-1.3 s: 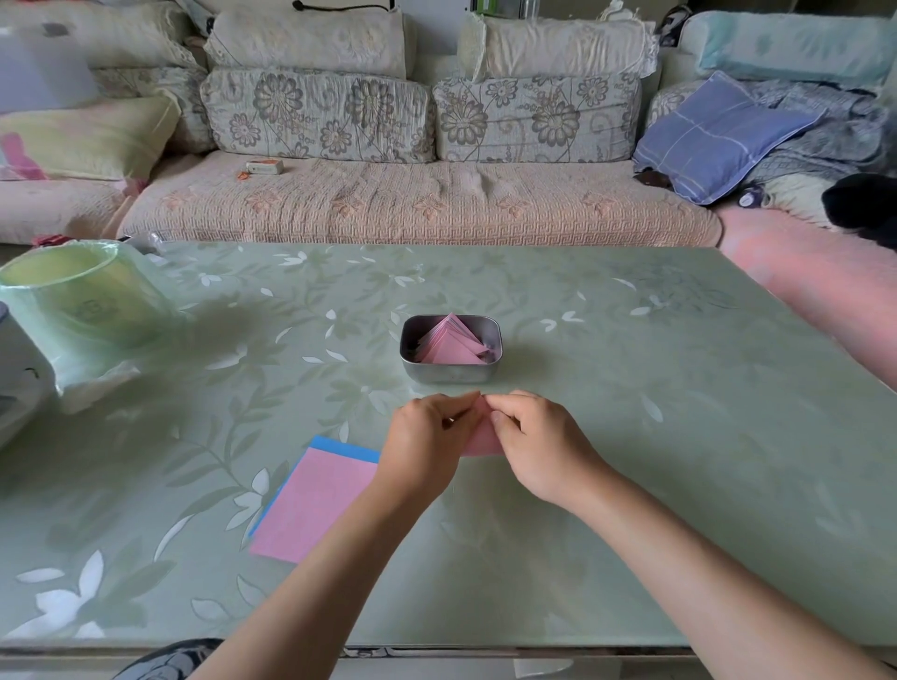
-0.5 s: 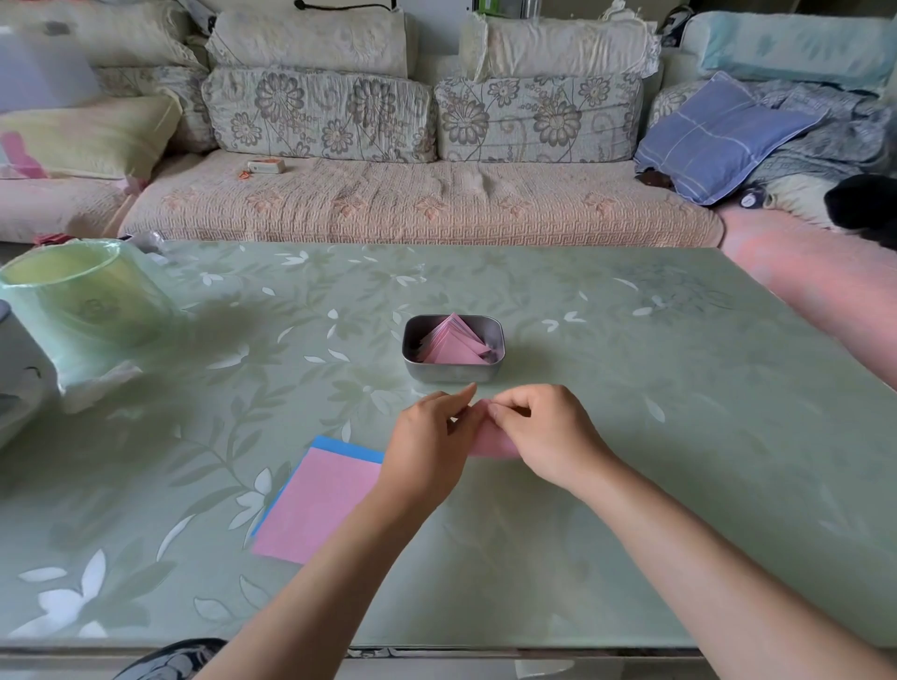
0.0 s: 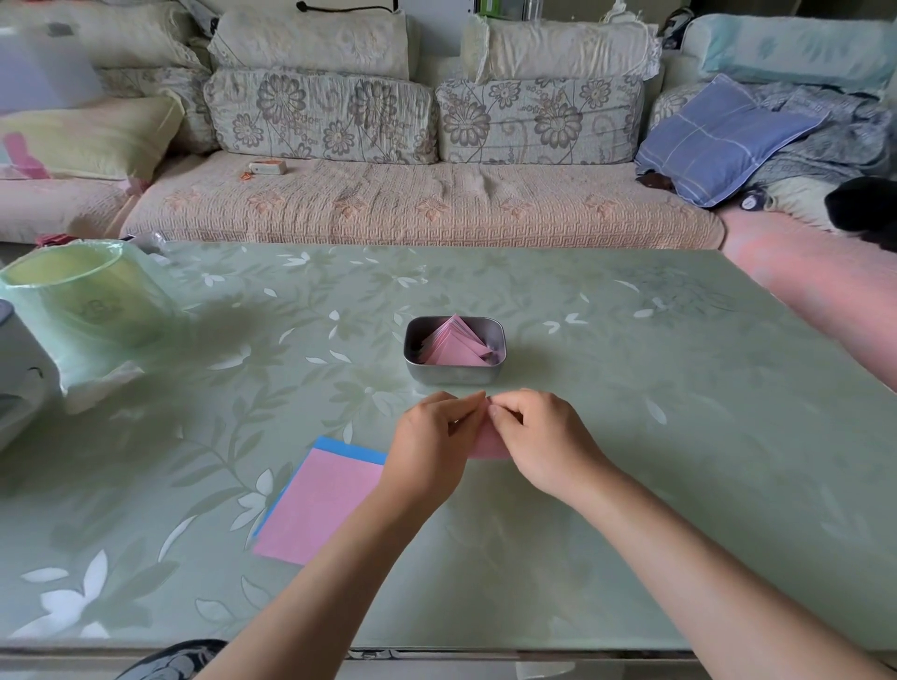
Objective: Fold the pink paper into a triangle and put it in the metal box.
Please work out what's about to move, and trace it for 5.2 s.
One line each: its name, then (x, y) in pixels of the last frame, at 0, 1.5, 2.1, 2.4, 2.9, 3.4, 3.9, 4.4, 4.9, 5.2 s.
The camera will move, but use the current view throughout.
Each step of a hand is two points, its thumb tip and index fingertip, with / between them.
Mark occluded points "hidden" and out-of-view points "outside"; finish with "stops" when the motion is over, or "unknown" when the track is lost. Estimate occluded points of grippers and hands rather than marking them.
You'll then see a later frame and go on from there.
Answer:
pink square paper: (486, 437) (484, 458) (477, 456) (480, 457) (480, 460) (474, 468) (482, 465) (492, 464) stops
left hand: (476, 405)/(491, 402) (497, 499)/(499, 464) (490, 525)/(489, 479) (493, 527)/(496, 478) (494, 524)/(493, 474) (451, 520)/(435, 485) (482, 515)/(477, 461) (520, 527)/(510, 477) (487, 497)/(501, 467) (485, 473)/(491, 440)
right hand: (495, 406)/(491, 429) (482, 433)/(467, 438) (475, 454)/(479, 454) (485, 462)/(480, 454) (514, 501)/(494, 489) (518, 498)/(487, 485) (512, 494)/(491, 486) (533, 498)/(516, 489) (558, 491)/(545, 484) (518, 483)/(519, 451)

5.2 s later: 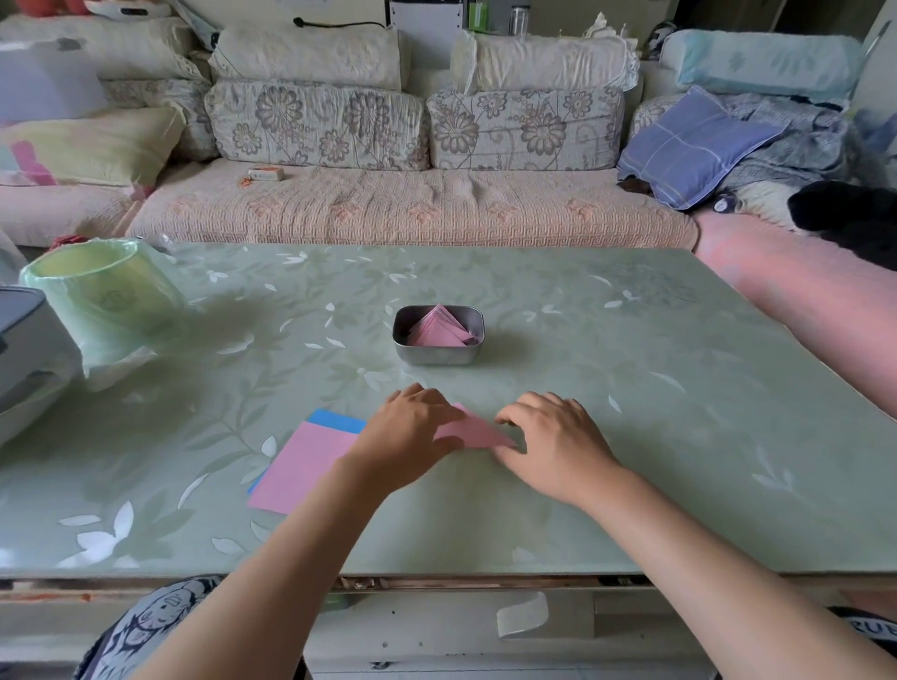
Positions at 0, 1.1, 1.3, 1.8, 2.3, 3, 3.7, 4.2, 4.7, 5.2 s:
pink square paper: (472, 430) (467, 422) (469, 425) (488, 397) (467, 401) (465, 410) (442, 389) (457, 395) stops
left hand: (462, 435)/(469, 409) (464, 432)/(466, 373) (461, 405)/(469, 376) (462, 395)/(468, 387) (455, 392)/(460, 388) (459, 391)/(459, 397) (418, 381)/(429, 385) (456, 389)/(455, 392) (428, 391)/(429, 395) (441, 377)/(440, 363)
right hand: (491, 443)/(493, 418) (477, 438)/(486, 405) (478, 422)/(484, 422) (493, 391)/(493, 411) (482, 388)/(478, 389) (474, 399)/(475, 401) (509, 388)/(512, 387) (470, 388)/(475, 394) (489, 379)/(492, 385) (487, 383)/(490, 387)

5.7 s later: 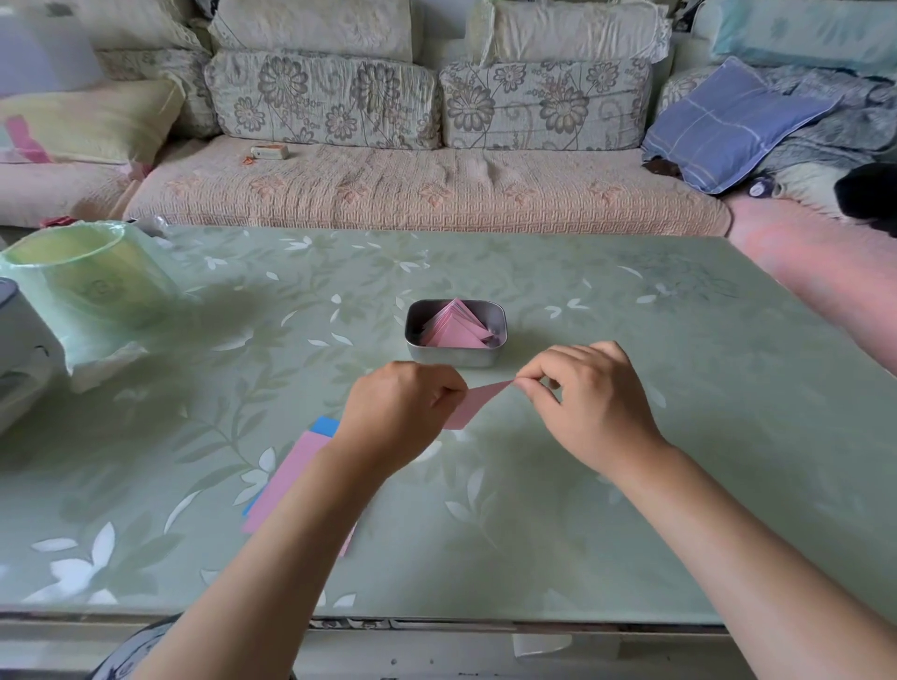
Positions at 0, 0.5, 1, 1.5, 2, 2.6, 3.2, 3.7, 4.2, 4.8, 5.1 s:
pink square paper: (469, 402) (465, 385) (484, 381) (483, 388) (497, 398) (509, 418) (500, 432) (489, 449) (503, 453) (513, 444) (515, 443)
left hand: (448, 389)/(454, 393) (450, 377)/(457, 379) (478, 395)/(498, 388) (482, 376)/(488, 378) (475, 387)/(484, 367) (487, 420)/(494, 396) (483, 422)/(485, 415) (468, 435)/(478, 424) (470, 461)/(508, 460) (507, 480)/(529, 445) (519, 468)/(539, 439)
right hand: (527, 377)/(535, 385) (491, 417)/(490, 392) (502, 378)/(504, 383) (500, 379)/(501, 377) (503, 386)/(509, 396) (511, 400)/(515, 409) (498, 416)/(510, 424) (486, 441)/(497, 419) (502, 445)/(508, 428) (537, 424)/(523, 419) (530, 429)/(518, 424)

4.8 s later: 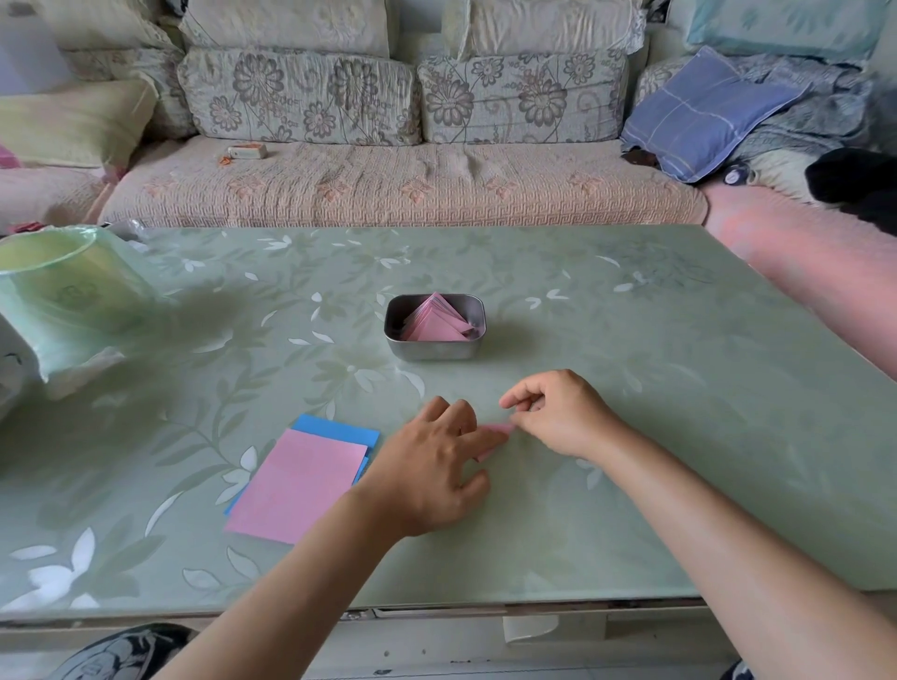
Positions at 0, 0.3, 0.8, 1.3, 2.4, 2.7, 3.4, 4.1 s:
pink square paper: (493, 433) (494, 432) (486, 438) (484, 440) (484, 407) (477, 407) (472, 426) (451, 403)
left hand: (487, 468)/(508, 433) (498, 456)/(517, 428) (475, 474)/(489, 460) (487, 465)/(483, 437) (473, 407)/(476, 405) (472, 388)/(471, 398) (469, 403)/(474, 410) (433, 390)/(441, 397)
right hand: (517, 413)/(503, 408) (510, 418)/(498, 413) (510, 420)/(498, 412) (516, 419)/(495, 412) (495, 389)/(487, 393) (491, 392)/(486, 396) (485, 403)/(489, 405) (501, 389)/(504, 388)

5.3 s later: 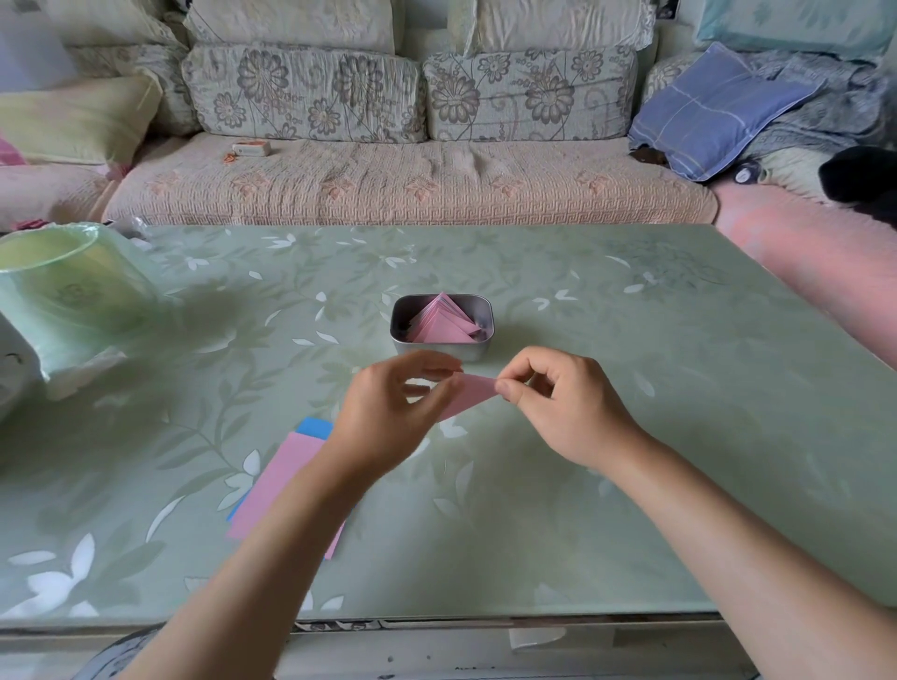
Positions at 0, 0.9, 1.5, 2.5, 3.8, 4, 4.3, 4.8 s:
pink square paper: (467, 393) (489, 411) (503, 398) (438, 372) (431, 322) stops
left hand: (456, 376)/(461, 372) (466, 403)/(481, 410) (443, 384)/(454, 380) (424, 354)/(432, 357) (415, 373)/(391, 331) (412, 370)/(392, 336) (412, 368)/(394, 336) (405, 371)/(388, 337)
right hand: (502, 384)/(507, 391) (492, 385)/(492, 397) (513, 365)/(512, 379) (492, 379)/(489, 376) (452, 336)/(465, 331) (444, 332)/(460, 325) (423, 332)/(445, 318) (424, 330)/(433, 301)

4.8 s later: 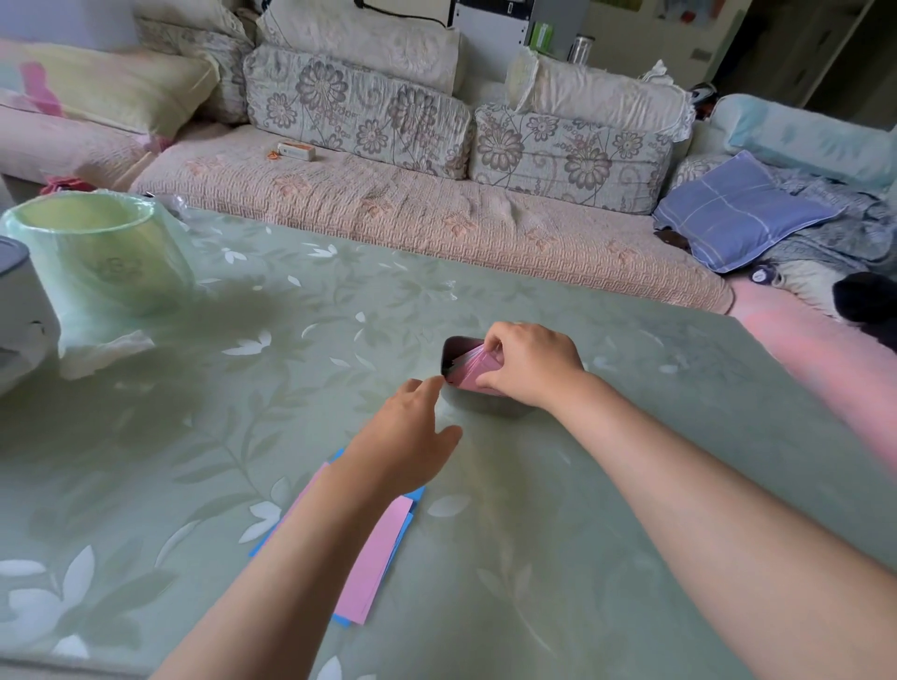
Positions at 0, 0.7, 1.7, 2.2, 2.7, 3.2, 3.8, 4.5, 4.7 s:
pink square paper: (339, 540) (344, 542) (339, 544) (449, 523) (488, 489) (495, 473) (526, 459) (539, 462) (540, 464)
left hand: (458, 418)/(442, 378) (353, 578)/(348, 450) (339, 450)/(353, 444) (447, 450)/(441, 417) (462, 415)/(473, 427) (485, 414)/(488, 428) (533, 430)/(529, 438) (530, 446)/(526, 450) (530, 442)/(532, 447)
right hand: (473, 375)/(487, 348) (365, 537)/(400, 515) (370, 521)/(380, 451) (463, 460)/(463, 463) (557, 493)/(504, 438) (533, 491)/(516, 477) (537, 462)/(541, 462) (541, 458)/(542, 451) (542, 461)/(535, 450)

